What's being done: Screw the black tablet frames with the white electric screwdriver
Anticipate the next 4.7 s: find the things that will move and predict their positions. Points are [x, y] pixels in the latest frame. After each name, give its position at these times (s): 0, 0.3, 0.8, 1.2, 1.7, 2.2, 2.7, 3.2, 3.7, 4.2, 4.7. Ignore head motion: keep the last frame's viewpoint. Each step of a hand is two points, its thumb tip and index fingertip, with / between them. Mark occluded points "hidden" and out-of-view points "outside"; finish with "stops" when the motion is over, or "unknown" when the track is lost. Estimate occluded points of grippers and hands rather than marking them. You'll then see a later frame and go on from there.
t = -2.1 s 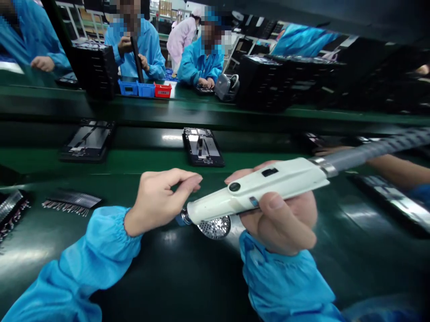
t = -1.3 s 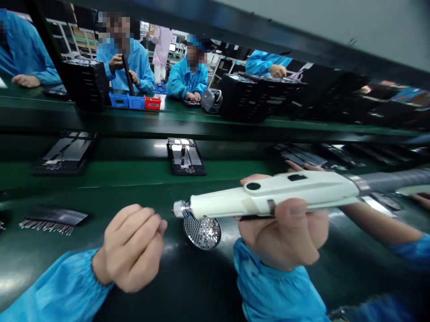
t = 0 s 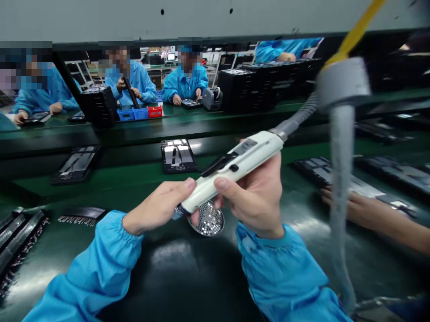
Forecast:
white electric screwdriver: [232, 170] [235, 170] [230, 171] [213, 196] [213, 190] [215, 197] [215, 196] [230, 177] [240, 185] [234, 169] [272, 160]
black tablet frame: [178, 156] [178, 156] [178, 156] [178, 156] [178, 156] [178, 156] [178, 156] [178, 156] [178, 156] [178, 156] [139, 161]
left hand: [201, 179]/[199, 221] [211, 177]/[209, 226] [220, 188]/[211, 215] [208, 238]/[195, 223] [208, 231]/[195, 223] [192, 255]/[193, 236] [196, 237]/[193, 237] [193, 225]/[191, 211] [190, 218]/[189, 204] [178, 200]/[173, 187] [141, 174]/[141, 166]
right hand: [214, 178]/[242, 148] [221, 167]/[242, 146] [216, 171]/[236, 150] [221, 214]/[196, 152] [215, 183]/[212, 166] [216, 185]/[219, 165] [273, 155]/[215, 162] [277, 189]/[197, 170] [191, 223]/[179, 181] [205, 178]/[212, 160] [248, 163]/[256, 160]

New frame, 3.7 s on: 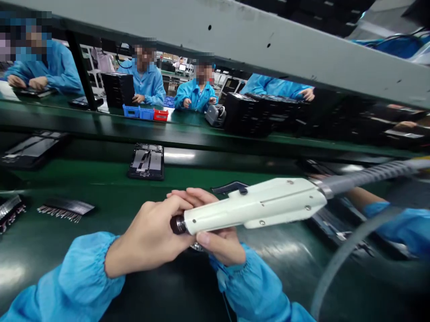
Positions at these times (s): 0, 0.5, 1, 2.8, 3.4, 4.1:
white electric screwdriver: [254, 206] [240, 187] [269, 185] hidden [264, 191] [261, 190]
black tablet frame: [146, 161] [146, 161] [140, 160] [148, 249] stops
left hand: [192, 229]/[195, 215] [174, 207]/[171, 193] [137, 173]/[139, 164] [97, 211]/[91, 210] [93, 209]/[85, 213] [158, 199]/[157, 194]
right hand: [199, 236]/[192, 190] [210, 190]/[218, 174] [247, 182]/[254, 181] unknown

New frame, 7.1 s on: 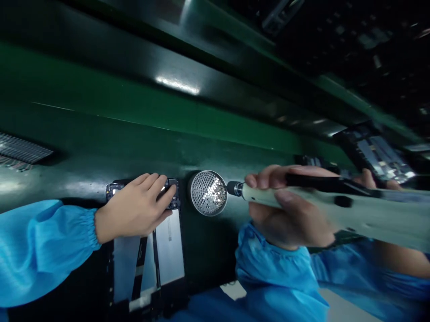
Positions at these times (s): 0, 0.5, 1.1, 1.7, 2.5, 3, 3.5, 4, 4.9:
white electric screwdriver: [343, 207] [264, 193] [244, 192] [239, 203] [239, 205] [241, 202] [240, 203] [239, 203] [252, 190]
left hand: [169, 208]/[173, 187] [179, 216]/[181, 190] [180, 214]/[180, 190] [179, 204]/[176, 195] [171, 202]/[174, 200] [174, 202]/[175, 201] [174, 203]/[176, 202] [172, 203]/[174, 201] [179, 215]/[177, 194]
right hand: [272, 190]/[293, 170] [207, 186]/[217, 167] [200, 184]/[207, 168] [206, 200]/[216, 178] [206, 201]/[210, 181] [205, 202]/[208, 181] [205, 199]/[208, 178] [206, 201]/[208, 180] [204, 184]/[214, 166]

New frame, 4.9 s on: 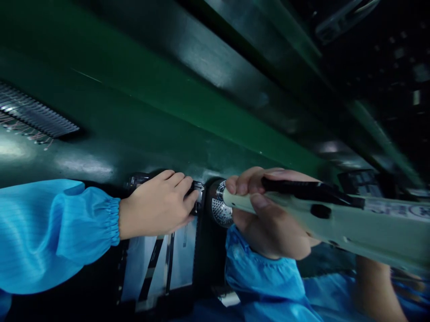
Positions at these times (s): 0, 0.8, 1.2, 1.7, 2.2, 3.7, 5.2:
white electric screwdriver: [326, 217] [328, 213] [374, 253] [382, 262] [373, 258] [304, 243] outside
black tablet frame: [162, 246] [162, 246] [162, 246] [162, 246] [162, 246] [162, 246] [159, 225]
left hand: [193, 214]/[193, 193] [191, 214]/[195, 192] [187, 210]/[195, 189] [184, 209]/[195, 189] [186, 209]/[195, 189] [195, 214]/[191, 191] [183, 290]/[186, 277]
right hand: [246, 193]/[276, 179] [246, 187]/[266, 180] [285, 216]/[304, 207] [261, 218]/[284, 210] [256, 217]/[283, 210] [232, 211]/[251, 199] [324, 172]/[339, 171]

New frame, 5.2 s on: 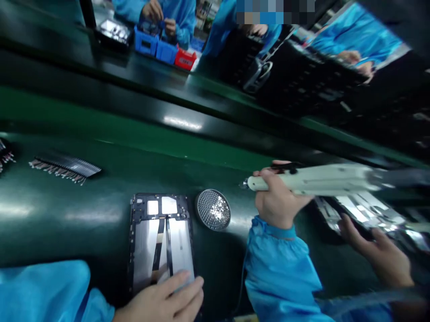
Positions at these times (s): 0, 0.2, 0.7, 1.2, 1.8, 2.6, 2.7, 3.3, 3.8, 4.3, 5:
white electric screwdriver: [309, 180] [301, 172] [316, 164] [293, 164] [313, 178] [281, 202] stops
black tablet frame: [162, 250] [156, 194] [132, 115] stops
round perforated screw tray: [213, 209] [213, 209] [213, 209] [214, 209] [195, 212] [165, 214] [165, 214] [156, 206] [156, 206] [155, 212] [151, 220]
left hand: [193, 321]/[198, 309] [175, 236]/[179, 223] [191, 192]/[197, 170] [200, 226]/[219, 193] [174, 228]/[172, 223] [147, 189]/[150, 190] [148, 187]/[150, 190] [143, 184]/[146, 188] [167, 228]/[168, 199] [159, 227]/[161, 196] [155, 233]/[151, 202]
right hand: [263, 171]/[274, 169] [262, 166]/[269, 164] [251, 157]/[252, 155] [243, 163]/[244, 162] [239, 177]/[231, 192] [171, 241]/[174, 179] [170, 241]/[172, 181] [150, 234]/[163, 183] [170, 173]/[154, 172] [169, 188]/[154, 186] [171, 196]/[157, 194]

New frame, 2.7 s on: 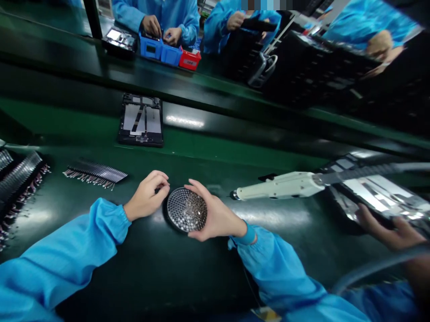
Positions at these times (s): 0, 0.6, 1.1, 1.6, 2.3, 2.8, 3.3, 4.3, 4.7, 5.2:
round perforated screw tray: [186, 210] [176, 203] [175, 203] [174, 208] [173, 215] [170, 213] [171, 217] [169, 216] [169, 204] [174, 199]
left hand: [167, 186]/[169, 189] [163, 183]/[166, 187] [185, 224]/[184, 197] [178, 223]/[178, 194] [174, 228]/[170, 199] [185, 224]/[182, 199] [182, 235]/[180, 207] [185, 245]/[182, 212] [172, 223]/[166, 191] [175, 220]/[172, 187]
right hand: [190, 234]/[189, 180] [170, 229]/[180, 182] [187, 173]/[170, 172] [187, 186]/[172, 185] [190, 193]/[175, 192] [188, 196]/[174, 193] [189, 197]/[176, 194] [176, 184]/[166, 188] [177, 174]/[164, 182] [174, 174]/[160, 179]

